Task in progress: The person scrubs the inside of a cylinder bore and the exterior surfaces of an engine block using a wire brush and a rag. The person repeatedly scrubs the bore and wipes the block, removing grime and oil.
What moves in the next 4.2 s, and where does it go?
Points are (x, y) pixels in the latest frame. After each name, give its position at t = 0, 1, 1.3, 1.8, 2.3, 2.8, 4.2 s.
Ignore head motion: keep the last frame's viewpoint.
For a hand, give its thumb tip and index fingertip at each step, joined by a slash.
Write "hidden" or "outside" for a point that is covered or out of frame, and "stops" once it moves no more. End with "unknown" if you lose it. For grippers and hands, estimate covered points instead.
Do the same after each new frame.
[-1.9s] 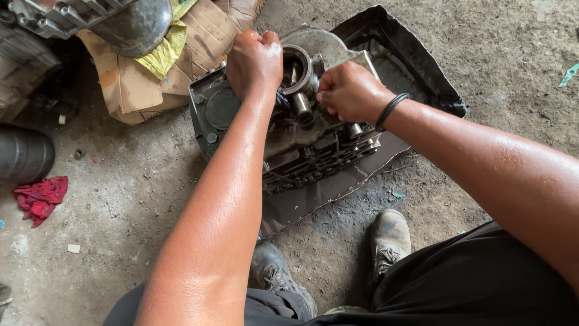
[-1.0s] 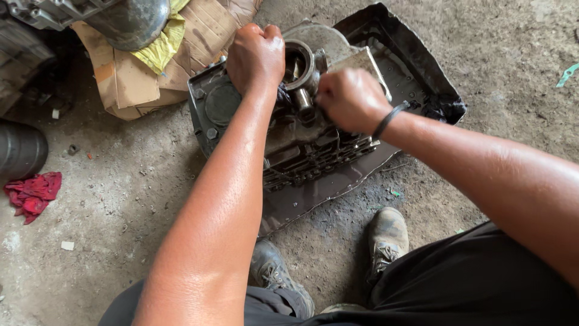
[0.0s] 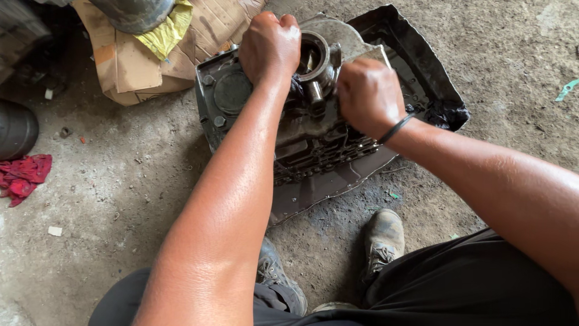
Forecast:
thin metal scrubbing tool: hidden (362, 83) (346, 76) (342, 82) hidden hidden hidden
right hand: (346, 79)/(348, 83) (374, 95)/(373, 84) (353, 76)/(354, 73) (355, 80)/(357, 90) (352, 86)/(354, 94) (349, 91)/(350, 98) (347, 92)/(345, 94)

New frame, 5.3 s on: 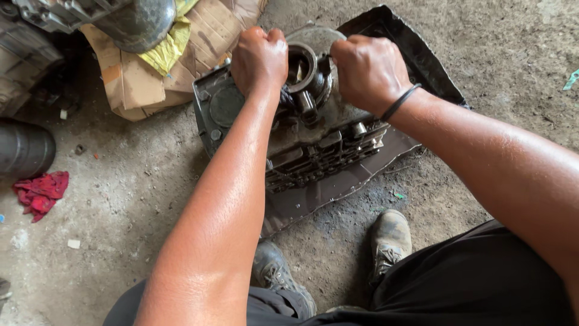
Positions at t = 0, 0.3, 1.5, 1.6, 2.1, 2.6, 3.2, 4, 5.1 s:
thin metal scrubbing tool: (329, 57) (331, 61) (336, 77) (332, 78) (336, 81) (334, 79) (331, 90) hidden hidden
right hand: (345, 56)/(348, 69) (343, 70)/(349, 75) (354, 84)/(354, 82) (350, 83)/(351, 84) (347, 83)/(351, 88) (347, 77)/(351, 85) (344, 91)/(349, 90) (349, 77)/(354, 80) (347, 79)/(352, 89)

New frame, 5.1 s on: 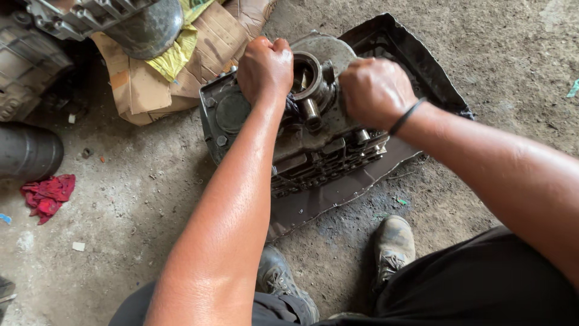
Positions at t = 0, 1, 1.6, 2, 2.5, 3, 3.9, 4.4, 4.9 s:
thin metal scrubbing tool: hidden (340, 85) hidden hidden hidden hidden hidden hidden (296, 44)
dark oily rag: (291, 104) (292, 104) (291, 103) (287, 107) (263, 112) (279, 110) (293, 111) (297, 109) (292, 113)
left hand: (276, 43)/(277, 63) (277, 44)/(279, 65) (274, 40)/(277, 58) (272, 39)/(270, 55) (254, 56)/(251, 70) (261, 49)/(261, 59) (276, 49)/(276, 65) (276, 46)/(277, 62) (274, 50)/(273, 65)
right hand: (352, 83)/(357, 92) (357, 85)/(351, 89) (346, 98)/(345, 100) (340, 96)/(342, 94) (325, 102)/(323, 89) (334, 100)/(329, 93) (351, 98)/(352, 96) (341, 107)/(341, 104) (331, 123)/(329, 120)

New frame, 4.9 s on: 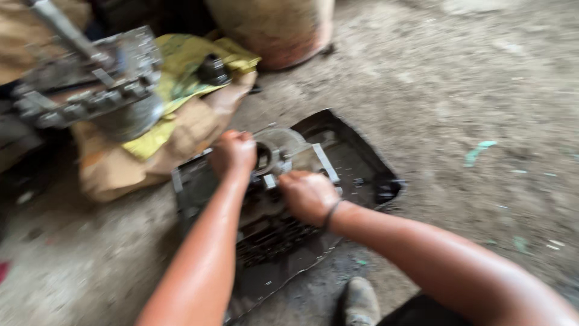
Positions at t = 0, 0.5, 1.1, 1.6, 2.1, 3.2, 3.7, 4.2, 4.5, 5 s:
metal engine block housing: (264, 195) (264, 195) (254, 194) (258, 185) (264, 180) (262, 179) (262, 185) stops
thin metal scrubbing tool: (261, 131) (239, 118) hidden hidden hidden hidden hidden hidden (272, 125) (228, 127)
dark oily rag: (254, 184) (226, 167) (198, 180) (196, 209) (194, 206) (169, 188) (238, 175) (307, 185) (296, 173) (352, 142)
left hand: (243, 134)/(241, 145) (225, 129)/(221, 126) (189, 153)/(184, 160) (188, 191)/(192, 206) (183, 170)/(192, 178) (176, 178)/(170, 183) (216, 151)/(219, 150) (317, 154)/(317, 150) (293, 136)/(298, 138) (241, 139)/(233, 153)
right hand: (287, 192)/(286, 189) (281, 171)/(280, 168) (313, 151)/(321, 143) (340, 150)/(351, 160) (349, 144)/(354, 158) (333, 145)/(345, 162) (332, 150)/(342, 162) (315, 117)/(301, 121) (293, 150)/(294, 125) (359, 153)/(355, 143)

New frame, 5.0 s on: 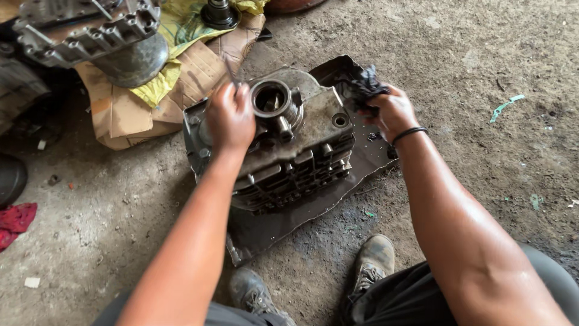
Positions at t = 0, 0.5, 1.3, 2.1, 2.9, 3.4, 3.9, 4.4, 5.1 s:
dark oily rag: (364, 89) (366, 144) (356, 170) (292, 111) (308, 101) (298, 147) (313, 90) (296, 137) (386, 100)
left hand: (246, 86)/(238, 102) (239, 110)/(233, 118) (240, 108)/(235, 112) (244, 103)/(242, 97) (242, 97)/(241, 104) (241, 94)/(239, 103) (239, 99)/(242, 106) (241, 97)/(240, 105) (244, 94)/(240, 106)
right hand: (371, 101)/(366, 90) (366, 149)/(362, 142) (361, 141)/(356, 142) (288, 125)/(295, 124) (314, 112)/(311, 89) (302, 153)/(298, 139) (310, 91)/(312, 76) (304, 143)/(302, 119) (402, 87)/(398, 83)

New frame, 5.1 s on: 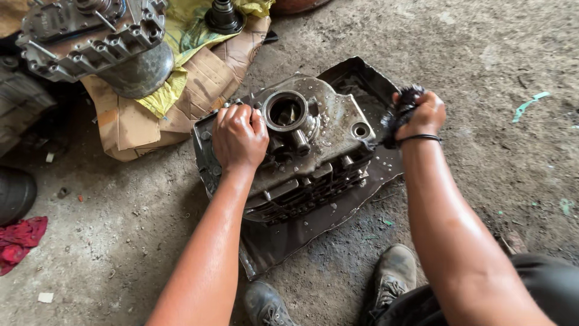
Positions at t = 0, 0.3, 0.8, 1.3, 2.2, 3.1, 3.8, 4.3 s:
dark oily rag: (401, 110) (382, 159) (375, 183) (386, 151) (309, 159) (324, 140) (316, 153) (306, 80)
left hand: (255, 110)/(251, 122) (256, 114)/(250, 125) (256, 117)/(252, 126) (255, 115)/(251, 125) (241, 119)/(243, 127) (246, 116)/(248, 126) (250, 114)/(253, 123) (252, 114)/(253, 125)
right hand: (419, 97)/(414, 93) (383, 142)/(387, 135) (373, 170)/(382, 163) (389, 128)/(387, 124) (302, 166)/(308, 160) (313, 156)/(322, 139) (317, 165)/(319, 162) (321, 83)/(301, 72)

